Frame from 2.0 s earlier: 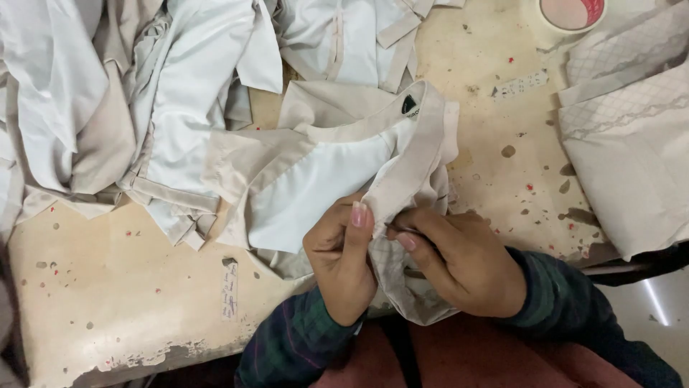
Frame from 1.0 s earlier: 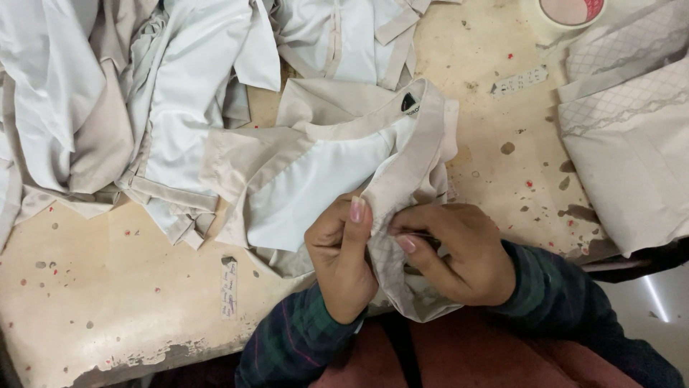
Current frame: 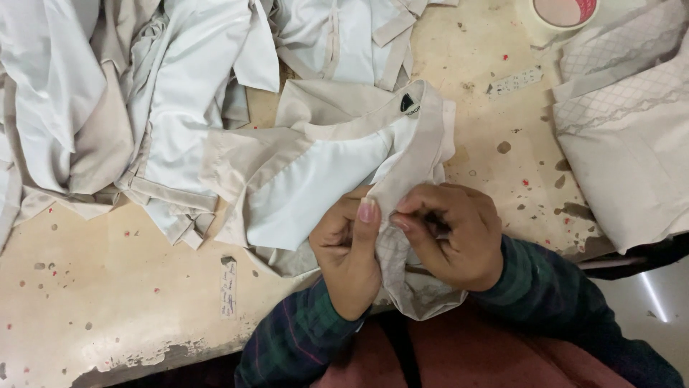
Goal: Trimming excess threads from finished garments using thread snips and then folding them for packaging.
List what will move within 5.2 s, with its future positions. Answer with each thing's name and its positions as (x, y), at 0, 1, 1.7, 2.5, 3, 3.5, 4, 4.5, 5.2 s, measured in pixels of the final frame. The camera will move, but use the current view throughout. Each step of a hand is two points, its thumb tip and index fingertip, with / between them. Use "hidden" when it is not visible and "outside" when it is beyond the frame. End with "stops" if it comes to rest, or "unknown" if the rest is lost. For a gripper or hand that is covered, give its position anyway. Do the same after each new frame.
green thread snips: (435, 223) (415, 200) (420, 194) (400, 222) (453, 219) (413, 226) (443, 205) (406, 228) (409, 217)
left hand: (369, 205)/(387, 220) (332, 199)/(358, 217) (344, 206)/(356, 228) (355, 195)/(336, 218) (369, 200)/(350, 223) (382, 197)/(364, 224) (370, 191)/(359, 215) (360, 192)/(355, 213) (373, 199)/(364, 216)
right hand: (396, 219)/(406, 203) (430, 198)/(401, 209) (427, 205)/(419, 206) (396, 217)/(395, 209) (411, 200)/(411, 187) (404, 193)/(393, 203) (426, 186)/(420, 184) (404, 236)/(397, 231) (410, 230)/(405, 230)

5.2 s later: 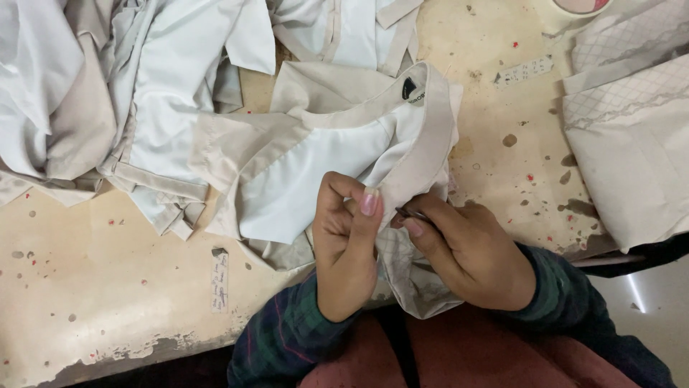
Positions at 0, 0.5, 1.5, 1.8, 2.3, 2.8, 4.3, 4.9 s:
beige garment with white lining: (347, 172) (348, 173) (350, 172) (349, 172) (350, 170) (350, 171) (346, 183) (329, 225)
green thread snips: (412, 213) (411, 212) (419, 208) (434, 200) (442, 200) (441, 198) (595, 177) (448, 150)
left hand: (377, 195)/(367, 212) (371, 184)/(365, 208) (369, 181)/(368, 204) (367, 179)/(366, 202) (368, 186)/(367, 206) (371, 186)/(369, 207) (383, 193)/(378, 217) (191, 258)/(189, 269)
right hand: (414, 227)/(408, 227) (413, 223)/(407, 219) (414, 220)/(401, 219) (427, 206)/(421, 222) (430, 205)/(428, 213) (432, 202)/(422, 212) (572, 148)/(574, 142) (407, 172)/(403, 125)

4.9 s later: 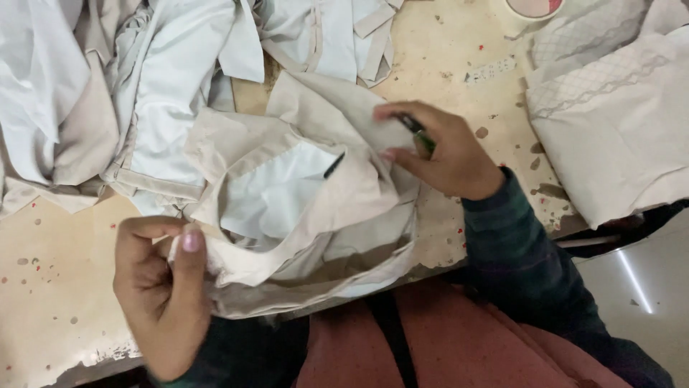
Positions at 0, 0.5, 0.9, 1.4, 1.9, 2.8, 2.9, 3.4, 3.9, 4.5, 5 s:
beige garment with white lining: (312, 199) (305, 211) (343, 254) (361, 280) (363, 270) (363, 246) (361, 245) (351, 250) (345, 237) (344, 232) (347, 230)
green thread snips: (419, 134) (367, 173) (384, 186) (554, 177) (580, 152) (537, 129) (543, 119) (471, 204) (460, 231) (421, 228) (421, 229)
left hand: (188, 227)/(188, 238) (379, 235)/(370, 218) (312, 307)/(312, 304) (221, 287)/(284, 300) (214, 305)/(305, 300) (404, 278)/(384, 237) (405, 263)/(391, 230) (358, 209)/(351, 223) (341, 203)/(341, 207) (347, 213)/(348, 213) (354, 214)/(354, 213)
right hand: (384, 156)/(378, 114) (346, 178)/(335, 164) (360, 214)/(341, 196) (500, 187)/(518, 165) (535, 152)/(552, 133) (479, 131)/(497, 110) (496, 122)/(509, 99) (411, 241)/(453, 173) (409, 219)/(423, 207) (371, 234)/(372, 236) (370, 235)/(374, 234)

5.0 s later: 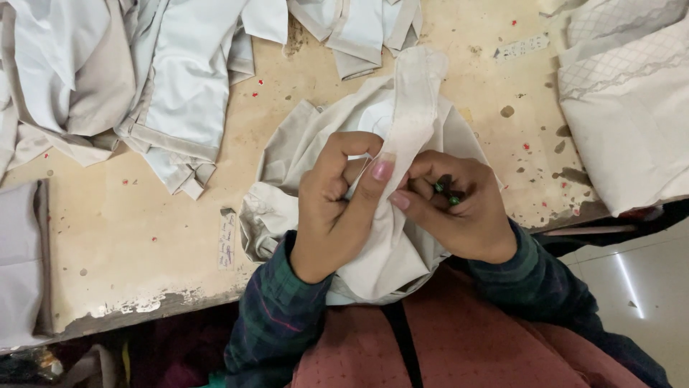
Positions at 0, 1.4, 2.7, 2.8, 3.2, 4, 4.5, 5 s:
green thread snips: (447, 191) hidden (406, 213) (417, 213) (469, 211) (407, 306) (469, 214) (455, 213)
left hand: (385, 163)/(383, 165) (377, 164)/(379, 172) (397, 165)/(382, 188) (387, 145)/(369, 174) (393, 161)/(378, 181) (389, 155)/(382, 175) (395, 166)/(387, 181) (404, 167)/(391, 185)
right hand: (393, 194)/(397, 194) (409, 216)/(398, 224) (409, 217)/(409, 215) (390, 262)/(389, 257) (410, 203)/(420, 186) (385, 271)/(396, 286) (413, 203)/(421, 190) (425, 195)/(427, 192)

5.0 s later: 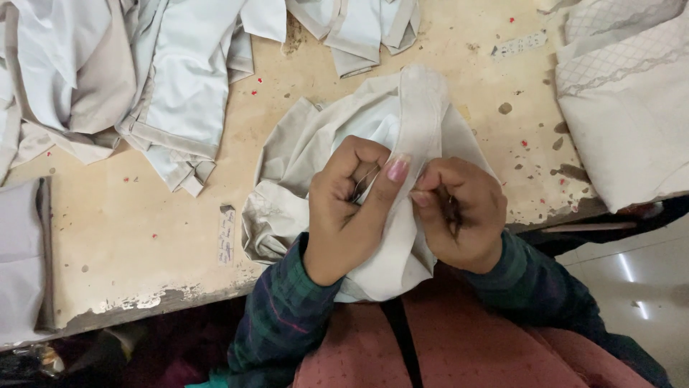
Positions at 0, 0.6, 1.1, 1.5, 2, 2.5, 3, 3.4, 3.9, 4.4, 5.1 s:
green thread snips: (452, 209) (401, 225) (401, 226) (401, 225) (395, 221) (429, 230) (467, 202) (448, 222) (553, 175) (453, 211) (454, 208)
left hand: (400, 162)/(387, 181) (392, 160)/(382, 181) (393, 161)/(383, 180) (396, 161)/(385, 181) (401, 157)/(391, 180) (399, 156)/(389, 181) (401, 159)/(394, 182) (411, 167)/(401, 186) (398, 159)/(398, 177) (397, 163)/(401, 173) (398, 166)/(404, 173)
right hand: (422, 191)/(424, 188) (398, 232)/(385, 230) (396, 233)/(385, 231) (397, 233)/(393, 235) (404, 226)/(397, 233) (433, 242)/(410, 242) (415, 198)/(428, 189) (432, 200)/(428, 211) (537, 155)/(511, 157) (432, 207)/(421, 199) (432, 204)/(422, 195)

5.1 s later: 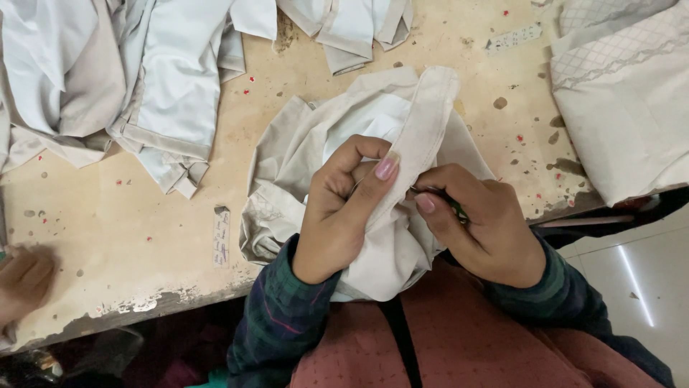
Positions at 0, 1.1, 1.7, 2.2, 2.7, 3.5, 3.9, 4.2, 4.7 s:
beige garment with white lining: (371, 183) (370, 183) (369, 182) (368, 184) (368, 189) (369, 214) (361, 198) (337, 174) (339, 187)
green thread snips: (449, 205) (446, 205) (468, 202) (510, 170) (511, 94) (516, 89) stops
left hand: (390, 163)/(397, 170) (395, 164)/(401, 171) (396, 162)/(398, 170) (393, 164)/(394, 172) (364, 171)/(369, 173) (297, 203)/(301, 201) (182, 147)/(190, 151) (149, 137)/(150, 134) (237, 195)/(267, 210)
right hand: (426, 201)/(416, 193) (428, 204)/(421, 201) (410, 201)/(440, 179) (485, 153)/(492, 151) (494, 94)/(495, 54) (411, 170)/(404, 142) (538, 200)/(520, 155) (565, 34)/(573, 15) (391, 86)/(404, 56)

